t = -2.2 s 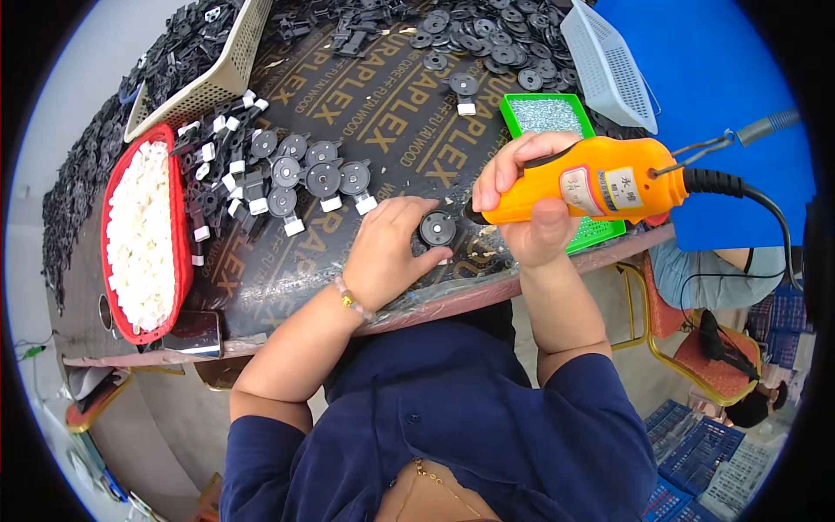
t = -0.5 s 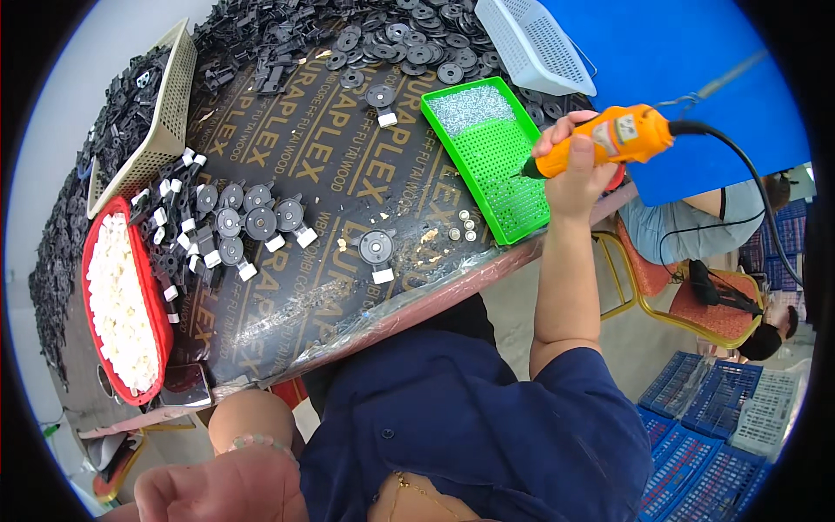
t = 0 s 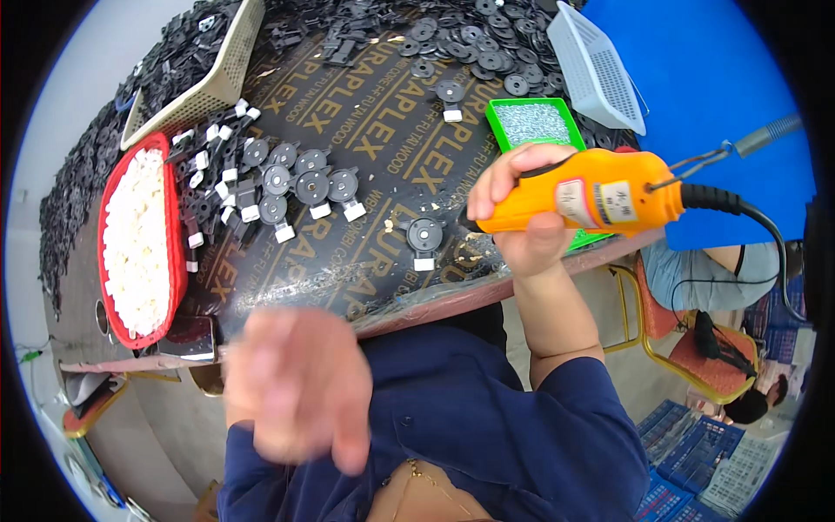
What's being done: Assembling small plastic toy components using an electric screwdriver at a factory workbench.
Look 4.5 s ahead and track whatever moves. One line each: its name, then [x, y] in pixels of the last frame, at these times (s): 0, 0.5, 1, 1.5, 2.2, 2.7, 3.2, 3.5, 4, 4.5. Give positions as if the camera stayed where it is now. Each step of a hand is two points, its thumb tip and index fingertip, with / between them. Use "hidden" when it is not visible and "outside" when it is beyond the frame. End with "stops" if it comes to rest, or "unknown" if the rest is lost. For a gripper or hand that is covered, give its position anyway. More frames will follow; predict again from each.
orange electric screwdriver: [581, 193] [519, 178] [524, 188] [638, 163] [662, 210] [542, 220] [527, 231] [642, 235] [650, 229] [652, 165]
black disc assembly with white tip: [449, 94] [449, 94] [449, 94] [449, 94] [449, 94] [449, 94] [449, 94] [449, 94] [455, 97] [448, 201]
left hand: [357, 443]/[327, 416] [435, 259]/[419, 206] [435, 256]/[423, 208] [432, 259]/[422, 207] [431, 259]/[424, 208] [430, 259]/[430, 209] [435, 259]/[436, 213] [278, 149]/[261, 105] [455, 107]/[453, 86] [444, 219]/[456, 185]
right hand: [556, 230]/[519, 156] [486, 212]/[462, 155] [458, 217]/[455, 167] [614, 151]/[611, 142] [658, 218]/[635, 167] [502, 262]/[477, 192] [494, 261]/[473, 200] [667, 277]/[627, 190] [652, 248]/[627, 184] [634, 155]/[630, 142]

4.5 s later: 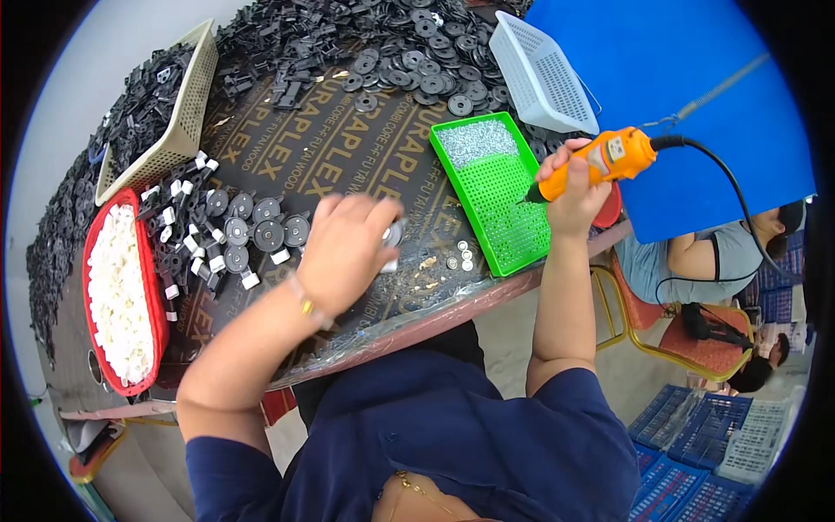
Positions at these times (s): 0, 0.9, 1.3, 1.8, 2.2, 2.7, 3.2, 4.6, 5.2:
orange electric screwdriver: [598, 163] [594, 165] [523, 239] [461, 228] [494, 207] [588, 178] [613, 197] [589, 178] [586, 184]
black disc assembly with white tip: [390, 236] [370, 278] [377, 276] stops
left hand: [391, 253]/[397, 219] [376, 300]/[363, 259] [383, 296]/[372, 257] [385, 296]/[374, 259] [388, 298]/[376, 262] [386, 296]/[375, 255] [388, 294]/[370, 248] [388, 293]/[375, 257] [386, 292]/[372, 258]
right hand: [576, 157]/[572, 143] [570, 157]/[569, 144] [495, 274]/[461, 198] [395, 277]/[390, 218] [463, 238]/[424, 196] [562, 173]/[559, 157] [596, 196]/[578, 158] [565, 181]/[562, 155] [558, 180]/[560, 161]

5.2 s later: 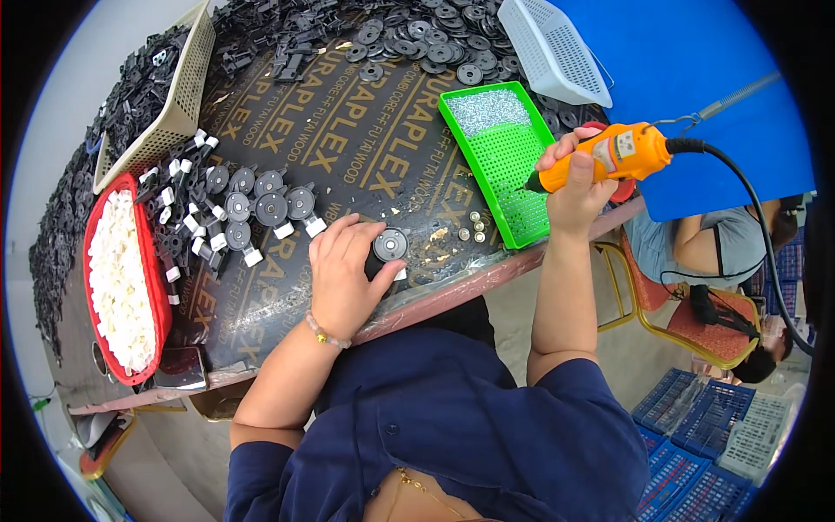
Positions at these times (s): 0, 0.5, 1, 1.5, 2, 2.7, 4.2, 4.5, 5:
orange electric screwdriver: [604, 158] [541, 244] [496, 234] [479, 239] [531, 174] [586, 156] stops
black disc assembly with white tip: [389, 245] [394, 246] [395, 245] [396, 246] [388, 264] [290, 263] hidden hidden hidden
bunch of black disc assemblies: [262, 206] [262, 206] [262, 206] [262, 206] [262, 206] [259, 208] [341, 231] [333, 193] [249, 313]
left hand: [396, 265]/[382, 229] [401, 268]/[387, 225] [399, 265]/[385, 225] [399, 266]/[387, 227] [395, 280]/[378, 247] [302, 274]/[272, 250] [270, 415]/[275, 387] [294, 266]/[281, 229] [213, 287]/[262, 257]
right hand: [578, 151]/[579, 132] [520, 309]/[481, 201] [471, 293]/[438, 199] [425, 293]/[415, 216] [523, 209]/[493, 127] [260, 218]/[242, 175] [341, 233]/[326, 204] [321, 196]/[325, 155] [249, 346]/[221, 297]

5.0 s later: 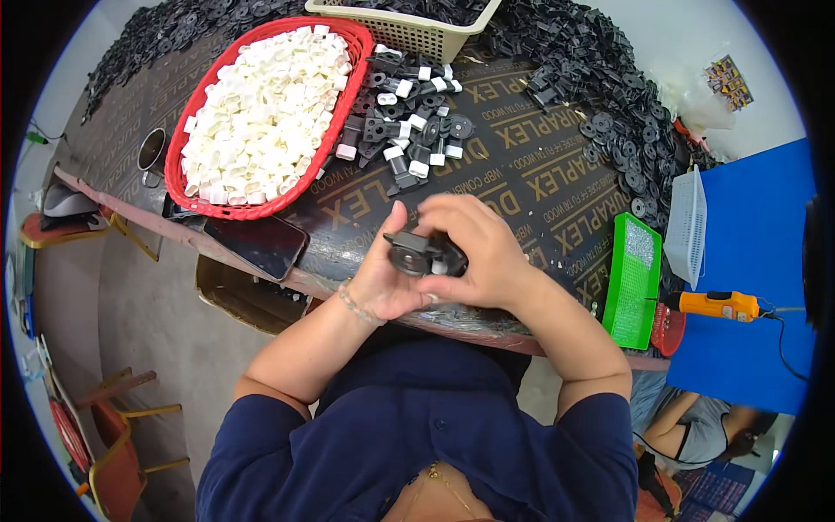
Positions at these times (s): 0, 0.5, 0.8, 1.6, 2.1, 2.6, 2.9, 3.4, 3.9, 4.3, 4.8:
bunch of black disc assemblies: [425, 253] [421, 239] [334, 318] hidden hidden hidden hidden hidden hidden hidden hidden
black disc assembly with white tip: [459, 129] [445, 132] [495, 160] [502, 286] [480, 240] [523, 236] hidden hidden hidden hidden hidden
black disc assembly with white tip: [523, 281] [523, 281] [523, 281] [494, 302] [475, 256] [509, 243] hidden hidden hidden hidden hidden
black disc assembly with white tip: [421, 154] [421, 154] [421, 154] [421, 154] [439, 182] [459, 215] [381, 293] [267, 285] hidden hidden hidden
left hand: [393, 201]/[455, 217] [388, 215]/[433, 204] [294, 297]/[353, 282] [260, 281]/[229, 272] [451, 181]/[450, 150] [447, 213]/[470, 182] [376, 237]/[422, 235] [256, 315]/[286, 297] [278, 284]/[291, 283] [367, 343]/[372, 334] [395, 193]/[379, 136]
right hand: [416, 284]/[426, 222] [444, 131]/[458, 117] [502, 153]/[498, 142] [499, 283]/[504, 264] [473, 250]/[488, 223] [497, 251]/[514, 218] [387, 321]/[388, 266] [278, 351]/[264, 334] [453, 358]/[343, 349] [671, 504]/outside [657, 511]/outside

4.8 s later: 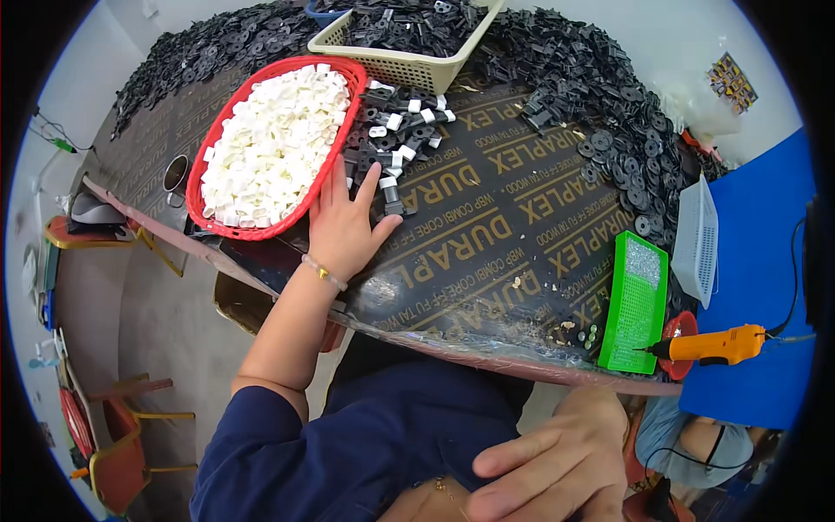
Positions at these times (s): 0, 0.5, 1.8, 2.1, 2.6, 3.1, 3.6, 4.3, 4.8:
bunch of black brackets with white tips: [376, 163] [459, 193] [487, 179] stops
black bracket with white tip: hidden hidden [516, 253] [508, 231] [501, 242] [534, 250] [534, 250] [497, 239] [498, 220]
bunch of black discs: hidden [624, 162] [600, 153] [576, 161] [565, 181] stops
handful of small metal pieces: hidden hidden hidden hidden hidden hidden [671, 341] [567, 326] [564, 312]
left hand: [392, 219]/[375, 166] [459, 242]/[478, 201] [510, 260]/[520, 248] [497, 239]/[512, 233] [488, 241]/[512, 236] [430, 497]/[461, 517] [399, 513]/outside [487, 236]/[472, 225] [486, 231]/[488, 200]
right hand: outside [639, 245]/[605, 285] [594, 150]/[612, 141] [560, 176]/[572, 156] [657, 446]/[657, 425] [664, 344]/[673, 328] [675, 344]/[676, 339] [569, 331]/[571, 321] [586, 302]/[587, 292]

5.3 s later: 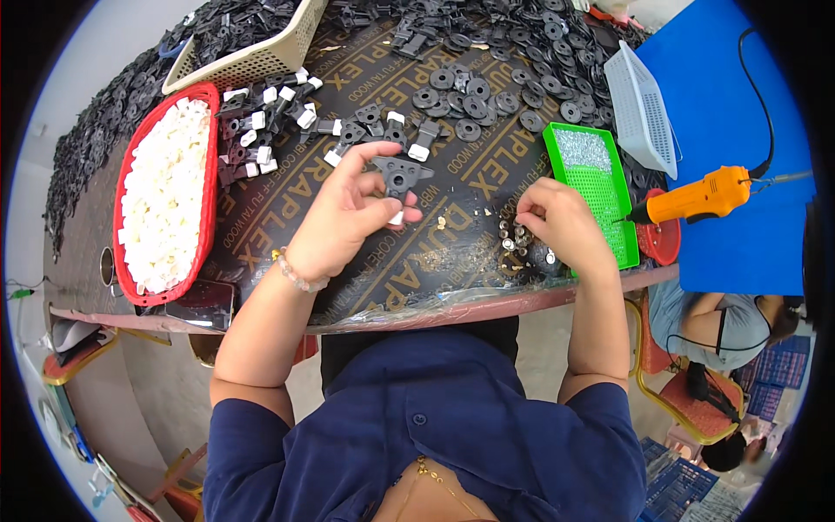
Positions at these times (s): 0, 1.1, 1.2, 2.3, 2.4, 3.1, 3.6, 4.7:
black bracket with white tip: [399, 180] [393, 160] [391, 160] [392, 153] [392, 153] [393, 143] [392, 150] [455, 167]
black plastic disc: hidden hidden hidden [400, 130] [400, 130] [415, 129] [413, 136] [464, 147]
left hand: [398, 195]/[395, 149] [401, 153]/[402, 141] [400, 152]/[401, 140] [374, 137]/[392, 126] [373, 136]/[391, 126] [376, 136]/[387, 120] [380, 138]/[394, 125] [390, 153]/[383, 118]
right hand: [524, 215]/[526, 208] [527, 127]/[533, 110] [526, 130]/[532, 110] [418, 157]/[417, 140] [417, 156]/[416, 139] [410, 157]/[422, 150] [421, 160]/[406, 107] [467, 164]/[453, 120]

